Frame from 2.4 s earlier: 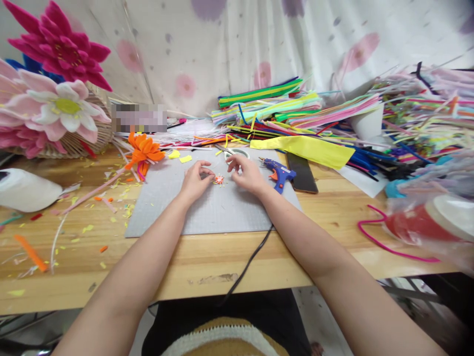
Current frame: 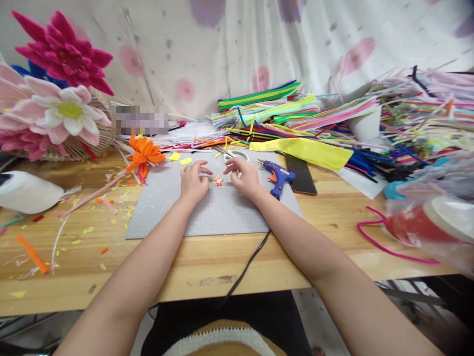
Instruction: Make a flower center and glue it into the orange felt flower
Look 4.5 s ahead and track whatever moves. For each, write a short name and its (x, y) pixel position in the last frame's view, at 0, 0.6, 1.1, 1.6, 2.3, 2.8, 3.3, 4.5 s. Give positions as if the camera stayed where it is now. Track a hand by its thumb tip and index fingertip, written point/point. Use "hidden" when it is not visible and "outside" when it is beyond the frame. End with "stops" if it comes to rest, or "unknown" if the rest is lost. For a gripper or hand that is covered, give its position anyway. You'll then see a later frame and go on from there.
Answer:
left hand: (203, 179)/(209, 163) (212, 167)/(214, 158) (208, 165)/(197, 162) (215, 171)/(204, 163) (213, 169)/(204, 165) (212, 173)/(206, 167) (217, 172)/(208, 165) unknown
right hand: (234, 176)/(224, 165) (244, 170)/(239, 159) (221, 166)/(224, 160) (218, 166)/(222, 158) (222, 171)/(220, 166) (229, 171)/(225, 165) (221, 171)/(222, 164) (231, 179)/(218, 171)

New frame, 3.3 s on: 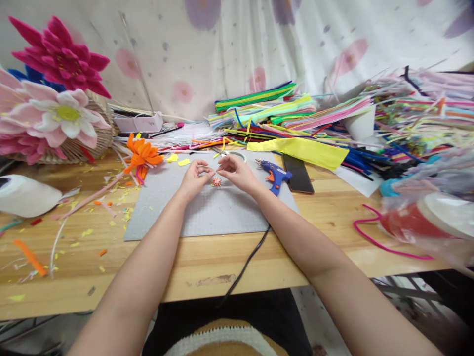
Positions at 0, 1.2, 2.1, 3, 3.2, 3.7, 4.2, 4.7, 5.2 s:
right hand: (219, 171)/(219, 165) (228, 180)/(216, 172) (227, 181)/(216, 177) (228, 182)/(215, 177) (228, 182)/(216, 178) (229, 182)/(216, 176) (229, 182)/(216, 176) (231, 180)/(219, 174) (229, 179)/(221, 172)

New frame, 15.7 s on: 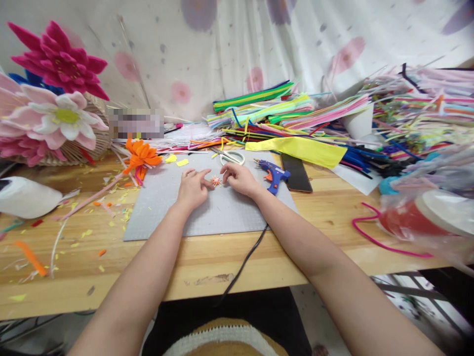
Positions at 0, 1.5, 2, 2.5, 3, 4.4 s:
white-handled scissors: (230, 156) (230, 156) (225, 157) (224, 158) (225, 158) (202, 161)
small white fabric scrap: hidden hidden hidden hidden (87, 179) (191, 180)
left hand: (203, 188)/(213, 170) (201, 177)/(201, 165) (190, 176)/(195, 170) (97, 176)/(97, 176) (92, 171)/(93, 170) (193, 179)/(189, 177)
right hand: (232, 180)/(221, 175) (239, 166)/(235, 163) (233, 164)/(231, 158) (231, 164)/(231, 159) (230, 163)/(233, 155) (194, 186)/(204, 176)

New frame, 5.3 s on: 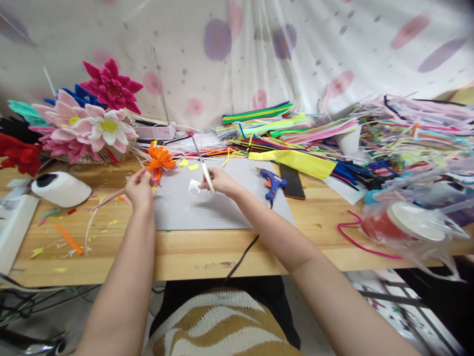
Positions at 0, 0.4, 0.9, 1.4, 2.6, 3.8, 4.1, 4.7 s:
white-handled scissors: (204, 169) (206, 169) (220, 169) (217, 183) (214, 185) (211, 190) stops
small white fabric scrap: (194, 187) (195, 187) (196, 170) (199, 173) (200, 175) (186, 181) stops
left hand: (150, 172)/(151, 168) (178, 178)/(176, 177) (195, 173)/(192, 172) (199, 176)/(197, 174) (201, 179)/(199, 178) (182, 177)/(173, 176) (187, 176)/(175, 174) (188, 175)/(180, 171)
right hand: (197, 188)/(204, 180) (198, 190)/(206, 182) (209, 178)/(217, 181) (208, 187)/(212, 196) (205, 187)/(213, 199) (206, 199)/(218, 201) stops

